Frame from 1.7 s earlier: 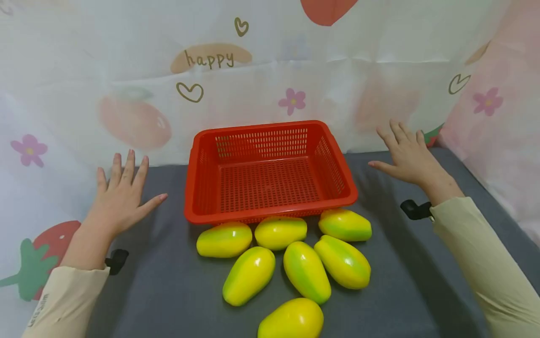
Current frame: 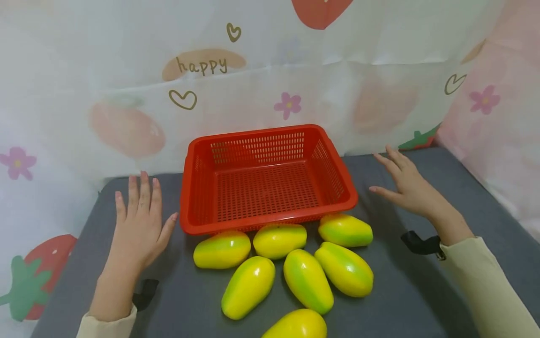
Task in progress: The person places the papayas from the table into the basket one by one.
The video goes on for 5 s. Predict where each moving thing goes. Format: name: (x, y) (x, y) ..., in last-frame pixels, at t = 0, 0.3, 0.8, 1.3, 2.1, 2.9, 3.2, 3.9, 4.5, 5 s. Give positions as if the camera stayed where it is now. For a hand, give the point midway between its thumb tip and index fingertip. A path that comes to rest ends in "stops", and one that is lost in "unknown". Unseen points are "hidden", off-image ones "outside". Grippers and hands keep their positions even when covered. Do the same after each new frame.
yellow-green papaya: (346, 231) (346, 231) (346, 231) (346, 228) (377, 211) (380, 172) (365, 164) (327, 171) (301, 190) (293, 195)
left hand: (171, 195) (187, 202) (192, 201) (192, 202) unknown
right hand: (363, 173) (355, 198) (344, 221) (342, 222) (370, 206) (375, 170) (361, 163) (326, 170) (299, 187) (291, 192)

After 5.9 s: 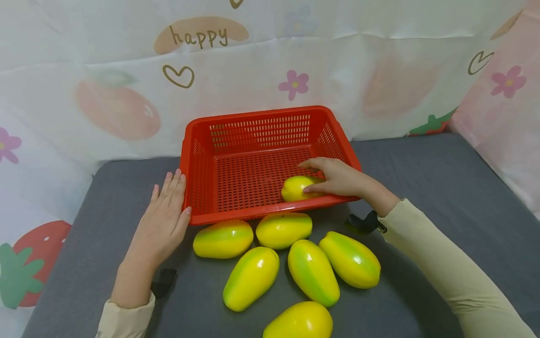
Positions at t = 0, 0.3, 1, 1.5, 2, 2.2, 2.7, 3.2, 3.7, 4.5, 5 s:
yellow-green papaya: (351, 260) (351, 260) (351, 260) (351, 260) (351, 260) (351, 260) (351, 260) (349, 256) (347, 252) (351, 245) (353, 241)
right hand: (296, 179) (298, 176) (312, 179) (336, 197) (349, 221) (347, 231) (340, 242) (339, 245) (336, 243) (339, 237) (343, 233)

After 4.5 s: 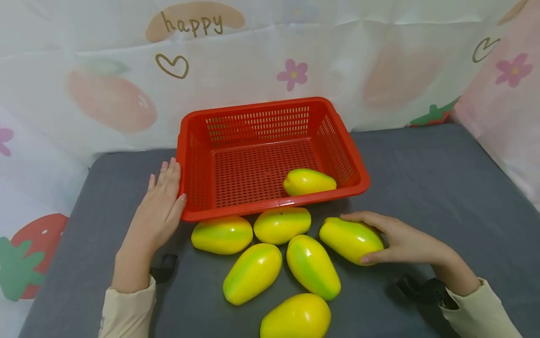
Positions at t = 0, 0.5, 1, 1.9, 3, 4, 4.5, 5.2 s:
yellow-green papaya: (352, 240) (355, 237) (352, 235) (331, 214) (283, 174) (268, 171) (265, 178) (265, 183)
right hand: (340, 233) (344, 228) (343, 227) (327, 210) (281, 171) (263, 168) (260, 177) (261, 178)

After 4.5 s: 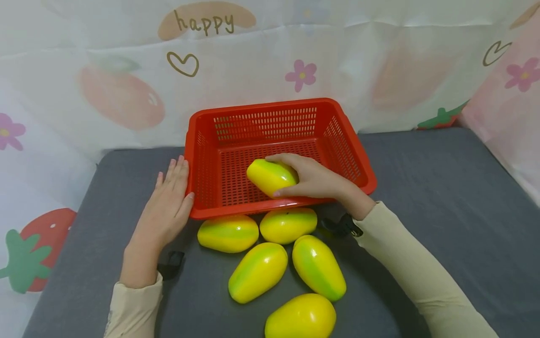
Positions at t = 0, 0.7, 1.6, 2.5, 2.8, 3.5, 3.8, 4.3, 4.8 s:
yellow-green papaya: (273, 177) (272, 182) (236, 182) stops
yellow papaya: (300, 317) (300, 317) (300, 317) (300, 317) (300, 317) (300, 317) (300, 317) (299, 330) (297, 329)
right hand: (267, 177) (267, 177) (274, 176) (295, 246) (295, 268) (287, 310) (287, 318) (284, 328) (285, 325)

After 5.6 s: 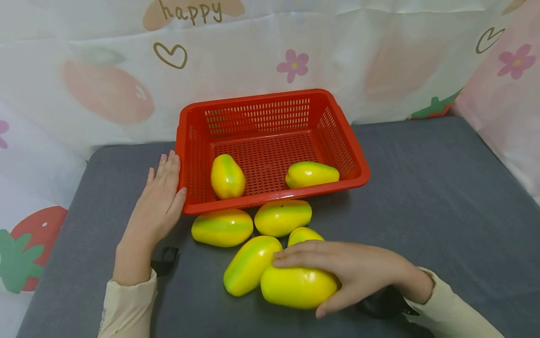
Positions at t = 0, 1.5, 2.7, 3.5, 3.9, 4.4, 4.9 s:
yellow papaya: (300, 284) (296, 206) (284, 177) (274, 165) (268, 161) (266, 164) (259, 170)
right hand: (292, 279) (289, 203) (279, 173) (269, 160) (263, 157) (258, 160) (253, 165)

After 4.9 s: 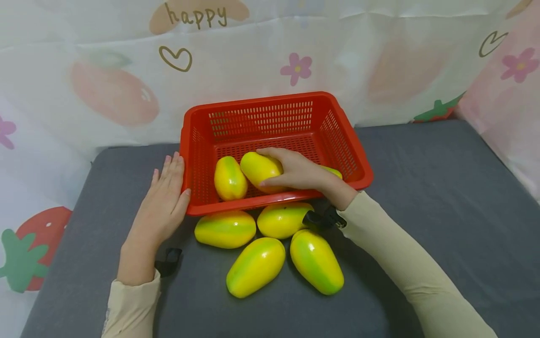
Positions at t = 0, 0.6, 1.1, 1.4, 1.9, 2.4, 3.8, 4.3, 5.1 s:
right hand: (256, 167) (261, 173) (260, 165) (266, 166) (281, 180) (294, 201) (304, 243) (305, 244) (302, 256)

